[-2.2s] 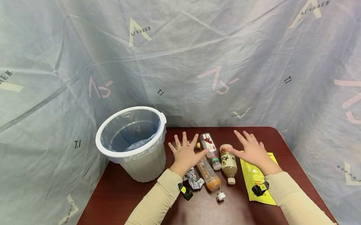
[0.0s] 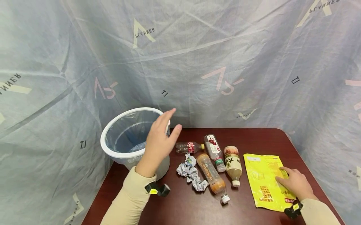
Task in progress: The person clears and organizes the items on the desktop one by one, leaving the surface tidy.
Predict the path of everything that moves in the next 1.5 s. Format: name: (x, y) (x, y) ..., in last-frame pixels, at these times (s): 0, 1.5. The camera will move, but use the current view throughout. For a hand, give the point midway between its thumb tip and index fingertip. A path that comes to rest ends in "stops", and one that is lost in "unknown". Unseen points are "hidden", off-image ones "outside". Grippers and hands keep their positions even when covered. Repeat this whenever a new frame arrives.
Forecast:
left hand: (178, 117) (110, 126)

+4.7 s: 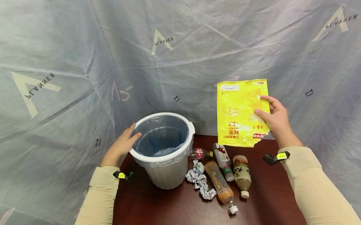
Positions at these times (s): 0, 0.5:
yellow snack bag: (243, 112) (226, 105)
right hand: (258, 103) (242, 95)

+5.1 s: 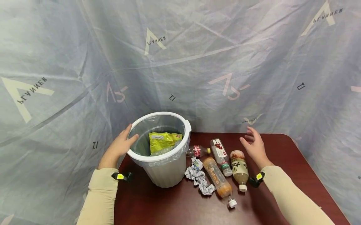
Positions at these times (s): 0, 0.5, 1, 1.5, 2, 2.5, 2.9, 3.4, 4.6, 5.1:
beige-label drink bottle: (239, 169) (239, 169) (239, 168) (237, 166) (236, 149) (226, 130) (214, 119) (194, 112) (156, 153) (156, 153)
right hand: (245, 132) (243, 149) (239, 157) (237, 155) (236, 137) (226, 117) (212, 105) (190, 98) (169, 100) (184, 97)

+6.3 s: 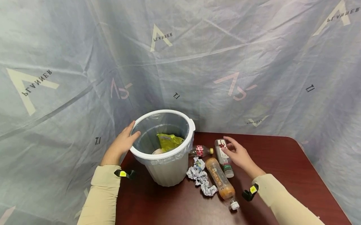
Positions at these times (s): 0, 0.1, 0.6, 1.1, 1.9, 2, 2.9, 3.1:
orange-label plastic bottle: (221, 180) (221, 180) (221, 180) (220, 180) (221, 174) (221, 170) (213, 121) (206, 115)
right hand: (224, 143) (224, 149) (224, 168) (220, 176) (221, 171) (222, 168) (214, 118) (206, 110)

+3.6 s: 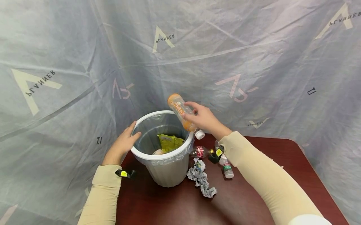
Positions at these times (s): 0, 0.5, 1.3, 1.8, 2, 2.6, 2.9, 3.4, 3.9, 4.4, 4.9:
orange-label plastic bottle: (184, 114) (174, 119) (172, 128) (162, 151) stops
right hand: (183, 109) (172, 113) (168, 121) (169, 120) (171, 117) (200, 110) (213, 116) (224, 127) (229, 140) (225, 150) (224, 152)

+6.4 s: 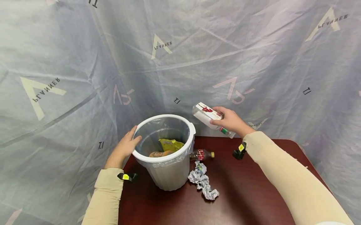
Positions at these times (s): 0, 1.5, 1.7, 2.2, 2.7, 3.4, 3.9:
right hand: (212, 115) (189, 102) (191, 103) (197, 113) (200, 131) (201, 150) (201, 154)

